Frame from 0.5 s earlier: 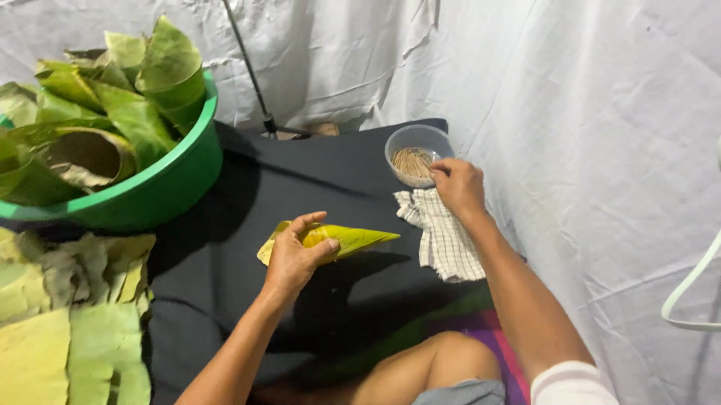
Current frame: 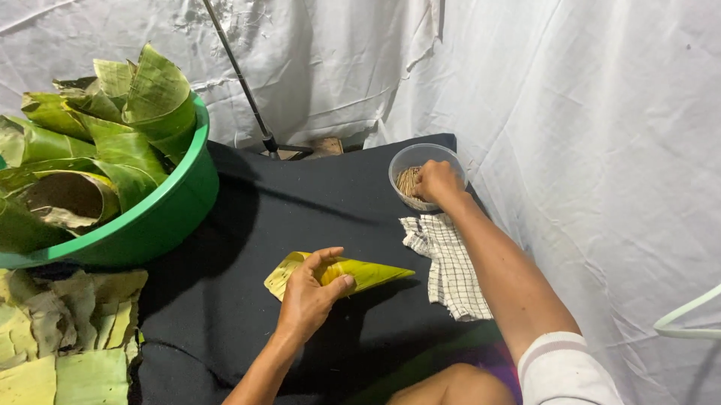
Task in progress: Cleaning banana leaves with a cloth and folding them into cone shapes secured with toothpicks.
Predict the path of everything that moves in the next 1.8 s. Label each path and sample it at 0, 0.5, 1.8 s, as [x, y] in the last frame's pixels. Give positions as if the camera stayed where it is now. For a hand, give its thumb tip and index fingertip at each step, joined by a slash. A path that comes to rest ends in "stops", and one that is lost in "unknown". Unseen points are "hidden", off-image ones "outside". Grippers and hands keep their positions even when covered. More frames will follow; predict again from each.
right hand: [415, 193]/[419, 185] [425, 185]/[429, 186] [434, 174]/[424, 171]

